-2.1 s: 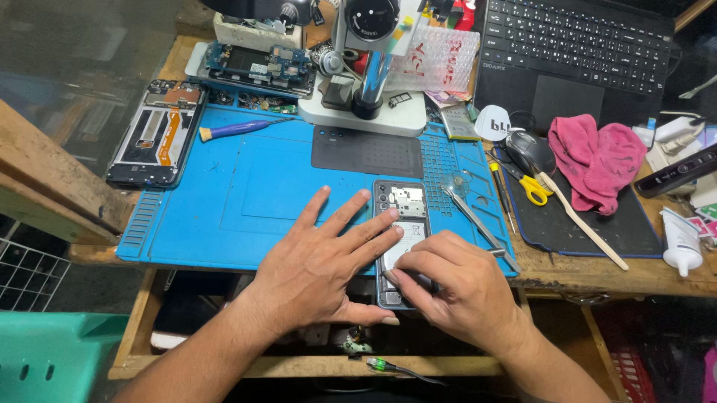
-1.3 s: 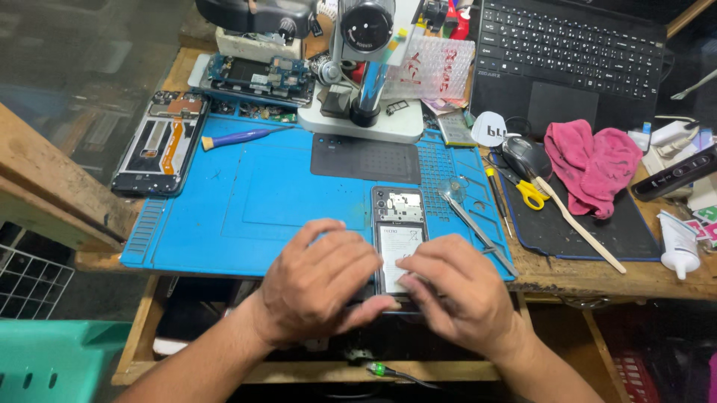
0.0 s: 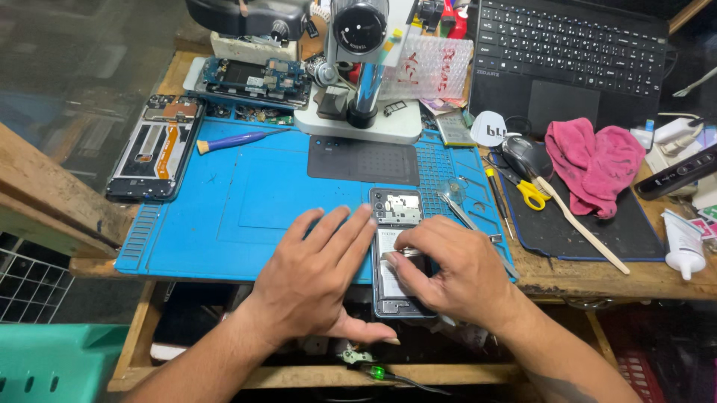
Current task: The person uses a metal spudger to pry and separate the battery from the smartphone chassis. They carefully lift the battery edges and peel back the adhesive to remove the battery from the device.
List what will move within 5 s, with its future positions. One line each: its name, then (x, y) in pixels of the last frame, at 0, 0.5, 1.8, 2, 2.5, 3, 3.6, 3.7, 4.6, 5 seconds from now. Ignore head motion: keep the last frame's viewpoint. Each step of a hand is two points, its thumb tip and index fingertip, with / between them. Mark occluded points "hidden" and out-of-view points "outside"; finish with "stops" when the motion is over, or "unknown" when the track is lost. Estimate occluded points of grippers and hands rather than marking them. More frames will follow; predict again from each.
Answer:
left hand: (393, 335)/(363, 222) (392, 331)/(376, 220) (393, 333)/(375, 221) (392, 333)/(381, 223) stops
right hand: (391, 260)/(401, 246) (385, 263)/(392, 254) (384, 267)/(391, 259) (384, 269)/(391, 260) stops

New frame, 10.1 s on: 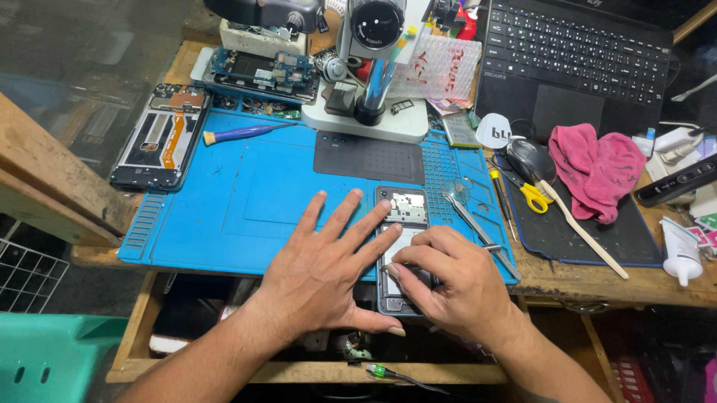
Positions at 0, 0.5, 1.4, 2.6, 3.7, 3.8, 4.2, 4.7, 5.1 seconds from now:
small thin metal pry blade: (388, 266) (385, 272) (386, 271) (386, 272) (386, 283) (387, 284) (387, 286) (387, 283) (388, 279)
right hand: (395, 271)/(400, 259) (392, 278)/(401, 267) (395, 275)/(400, 263) (393, 279)/(399, 268) (395, 289)/(398, 279) stops

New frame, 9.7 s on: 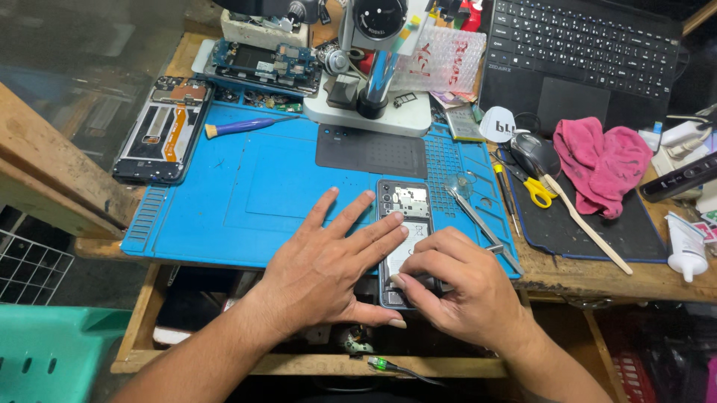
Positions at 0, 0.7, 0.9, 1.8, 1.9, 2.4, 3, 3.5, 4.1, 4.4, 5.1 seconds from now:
smartphone with exposed white battery: (407, 244) (408, 245) (409, 245) (409, 243) (409, 242) (409, 243) (404, 237) (343, 240) (314, 243) (302, 241) (309, 259)
small thin metal pry blade: (392, 276) (418, 237) (397, 243) (390, 218) (390, 217) (390, 172) (414, 135) (394, 168) (380, 197) (369, 207) (366, 214)
left hand: (399, 324)/(399, 228) (400, 329)/(367, 190) (400, 327)/(360, 200) (400, 326)/(364, 213) (400, 326)/(365, 212) (395, 326)/(361, 207) (405, 296)/(409, 278) (314, 309)/(316, 268) (289, 291)/(303, 238) (300, 284)/(311, 240) (285, 283)/(313, 237)
right hand: (401, 282)/(409, 270) (427, 250)/(424, 231) (407, 252)/(408, 236) (395, 223)/(399, 217) (398, 221)/(402, 214) (400, 172)/(407, 164) (425, 143)/(425, 129) (415, 186)/(404, 163) (393, 205)/(389, 191) (385, 215)/(383, 201) (378, 217)/(376, 205)

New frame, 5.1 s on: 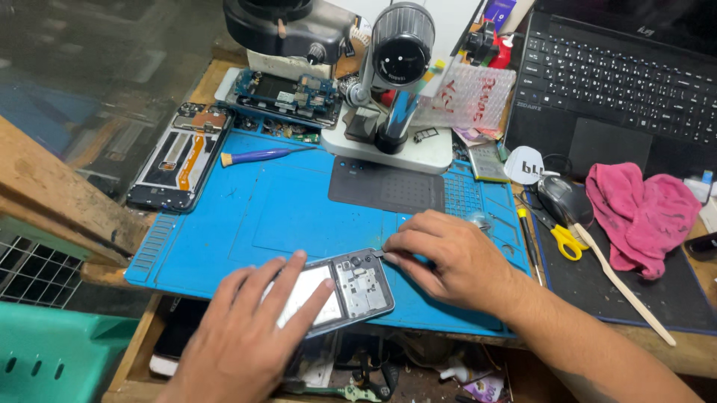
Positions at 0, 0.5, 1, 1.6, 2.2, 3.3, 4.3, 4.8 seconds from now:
smartphone with exposed white battery: (317, 297) (324, 314) (324, 317) (324, 316) (325, 313) (334, 198) (401, 213) (403, 215)
small thin metal pry blade: (379, 253) (371, 257) (368, 257) (368, 258) (368, 255) (402, 233) hidden hidden
left hand: (291, 320)/(322, 275) (326, 343)/(338, 308) (323, 340)/(337, 309) (323, 340)/(338, 308) (324, 340)/(337, 308) (314, 190)/(328, 180) (378, 206)/(394, 193) (406, 215)/(412, 168)
right hand: (392, 258)/(390, 245) (385, 263)/(384, 252) (381, 263)/(379, 251) (382, 263)/(381, 251) (383, 263)/(381, 251) (405, 237)/(403, 222) (416, 211)/(412, 174) (418, 210)/(414, 174)

